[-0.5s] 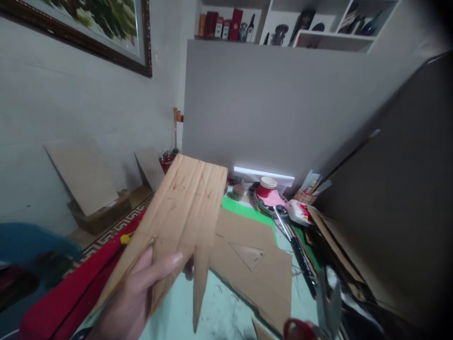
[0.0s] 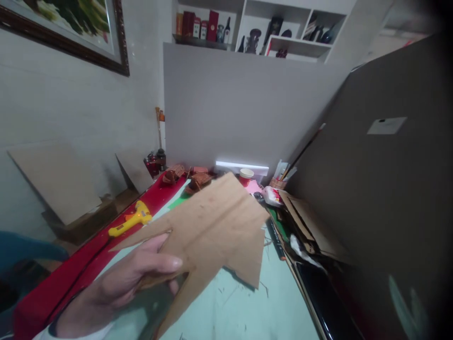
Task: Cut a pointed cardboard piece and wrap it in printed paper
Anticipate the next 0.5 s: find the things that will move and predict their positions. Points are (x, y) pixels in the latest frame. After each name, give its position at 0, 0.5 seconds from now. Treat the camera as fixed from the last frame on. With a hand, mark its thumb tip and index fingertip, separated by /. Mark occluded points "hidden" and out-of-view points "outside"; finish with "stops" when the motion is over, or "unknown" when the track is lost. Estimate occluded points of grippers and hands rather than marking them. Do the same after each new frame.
pointed cardboard piece: (198, 236) (233, 280)
left hand: (183, 264)/(183, 267) (210, 268)/(219, 261)

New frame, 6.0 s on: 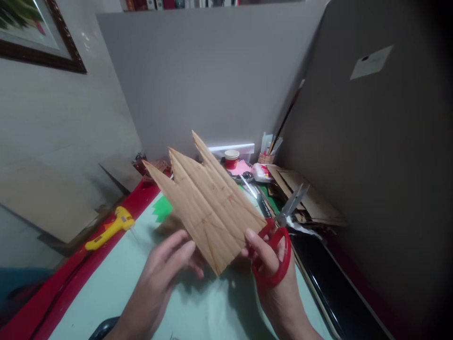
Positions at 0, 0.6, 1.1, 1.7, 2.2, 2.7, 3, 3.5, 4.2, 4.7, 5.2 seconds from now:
pointed cardboard piece: (205, 206) (167, 197) (152, 195) (161, 197) (163, 197) (164, 195) (163, 197) (156, 200) (162, 202) (162, 202) (165, 204)
red-handled scissors: (277, 234) (234, 233) (212, 259) (213, 262) (211, 256) (211, 260) (209, 264) (203, 261) (206, 269) stops
left hand: (200, 241)/(206, 241) (174, 222)/(176, 221) (170, 222)/(172, 223) (178, 225)/(180, 224) (178, 225)/(179, 227) (181, 226)/(182, 226) (178, 227)/(179, 227) (169, 226)/(171, 231) (175, 236)/(178, 246) (173, 234)/(176, 241) (174, 235)/(176, 251)
right hand: (249, 228)/(256, 239) (219, 236)/(224, 248) (201, 281)/(207, 278) (206, 297)/(209, 284) (197, 282)/(207, 277) (197, 283)/(210, 282) (196, 282)/(211, 285) (191, 274)/(212, 280) (198, 295)/(212, 294) (194, 283)/(215, 289) (196, 301)/(211, 298)

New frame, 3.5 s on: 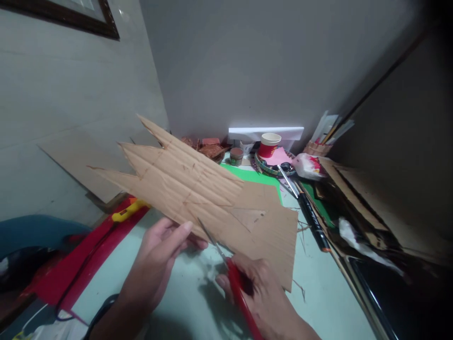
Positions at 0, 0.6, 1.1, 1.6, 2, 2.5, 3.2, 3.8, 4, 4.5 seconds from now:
pointed cardboard piece: (180, 184) (188, 188) (188, 189) (193, 192) (194, 188) (196, 190) (196, 192) (197, 203) (198, 201) (198, 190)
red-handled scissors: (229, 264) (233, 276) (232, 279) (234, 279) (233, 279) (234, 280) (233, 280) (234, 295) (233, 295) (225, 297)
left hand: (194, 219)/(196, 225) (202, 233)/(205, 248) (199, 230)/(201, 239) (201, 233)/(203, 256) (202, 233)/(205, 248) (203, 235)/(206, 258) (197, 231)/(201, 256) (193, 232)/(194, 267) (195, 234)/(194, 273) (194, 238)/(194, 265)
right hand: (214, 277)/(240, 291) (222, 307)/(239, 310) (218, 291)/(244, 306) (220, 314)/(239, 316) (217, 298)/(242, 310) (210, 309)/(242, 314) (206, 288)/(239, 304) (219, 317)/(241, 331) (221, 314)/(234, 331) (223, 310)/(210, 324)

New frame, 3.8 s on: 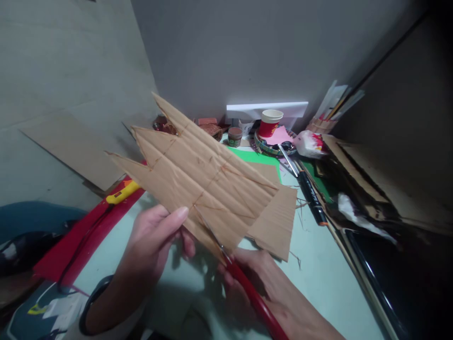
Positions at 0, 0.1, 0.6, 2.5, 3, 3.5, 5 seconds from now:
pointed cardboard piece: (193, 178) (194, 176) (193, 165) (197, 169) (199, 173) (195, 174) (223, 190)
red-handled scissors: (232, 265) (231, 266) (223, 267) (224, 273) (222, 269) (220, 264) (288, 228)
left hand: (190, 208)/(190, 240) (191, 209)/(191, 245) (191, 213)/(191, 239) (190, 216)/(186, 249) (190, 218)/(186, 256) (191, 217)/(188, 244) (194, 215)/(201, 214)
right hand: (218, 285)/(239, 296) (220, 282)/(233, 296) (222, 279)/(209, 291) (203, 271)/(210, 287) unknown

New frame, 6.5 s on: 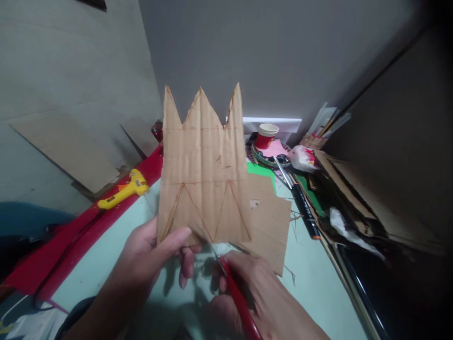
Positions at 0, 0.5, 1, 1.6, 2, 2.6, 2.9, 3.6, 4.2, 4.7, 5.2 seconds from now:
pointed cardboard piece: (203, 168) (201, 166) (196, 162) (205, 166) (200, 168) (199, 175) (201, 176) (201, 177) (210, 179) (212, 183) (201, 185)
red-handled scissors: (223, 264) (223, 264) (219, 259) (221, 264) (218, 259) (218, 264) (219, 264) (219, 262) (221, 262) (221, 267) (214, 262)
left hand: (192, 224)/(189, 249) (192, 224)/(187, 251) (187, 221)/(180, 252) (193, 230)/(187, 261) (192, 226)/(187, 256) (191, 225)/(189, 235) (192, 228)/(191, 240) (188, 221)/(194, 209) (193, 223)/(201, 213) (198, 228)/(203, 224) (191, 220)/(198, 215)
right hand: (210, 310)/(216, 296) (206, 294)/(215, 292) (204, 273)/(227, 291) (195, 291)/(219, 292) (200, 268)/(225, 288) (193, 287)/(219, 297) (191, 284)/(221, 296) (194, 276)/(224, 292) (199, 267)/(226, 290) (187, 285)/(225, 297) (208, 273)/(218, 289)

